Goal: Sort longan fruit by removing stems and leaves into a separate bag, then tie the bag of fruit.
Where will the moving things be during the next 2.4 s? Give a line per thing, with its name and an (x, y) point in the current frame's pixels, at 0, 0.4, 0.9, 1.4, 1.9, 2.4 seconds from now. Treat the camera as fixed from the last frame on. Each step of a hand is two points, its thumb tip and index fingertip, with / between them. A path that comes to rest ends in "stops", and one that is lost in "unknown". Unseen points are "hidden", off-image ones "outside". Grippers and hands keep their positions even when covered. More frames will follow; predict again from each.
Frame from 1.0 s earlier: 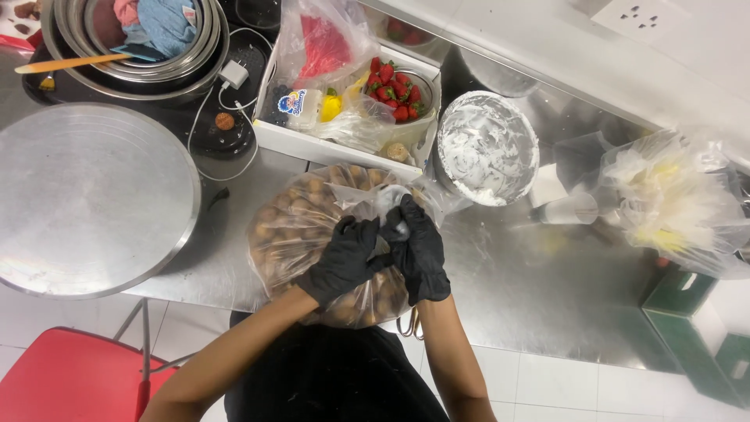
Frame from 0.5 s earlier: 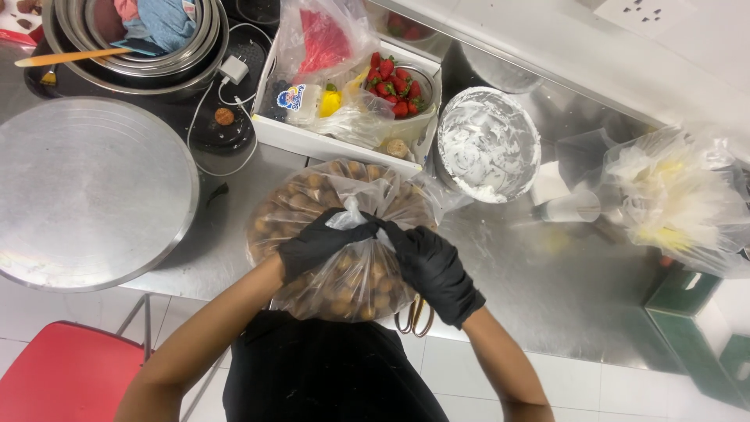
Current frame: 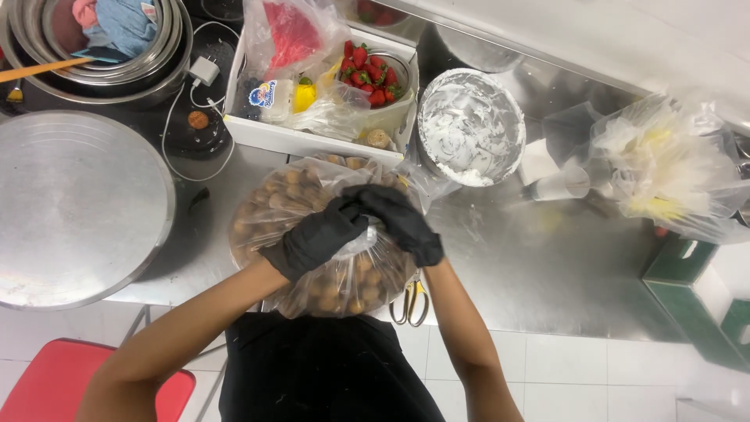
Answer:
clear plastic bag of longan fruit: (326, 236) (330, 235) (327, 236) (331, 232) (343, 233) (343, 233)
left hand: (352, 230)/(361, 221) (341, 224)/(359, 211) (344, 244)/(354, 231) (329, 263)/(339, 240) (233, 187)/(234, 164) (221, 213)/(228, 181)
right hand: (366, 196)/(347, 193) (369, 218)/(354, 206) (360, 216)/(350, 214) (385, 211)/(357, 202) (450, 192)/(441, 170) (487, 203)/(481, 176)

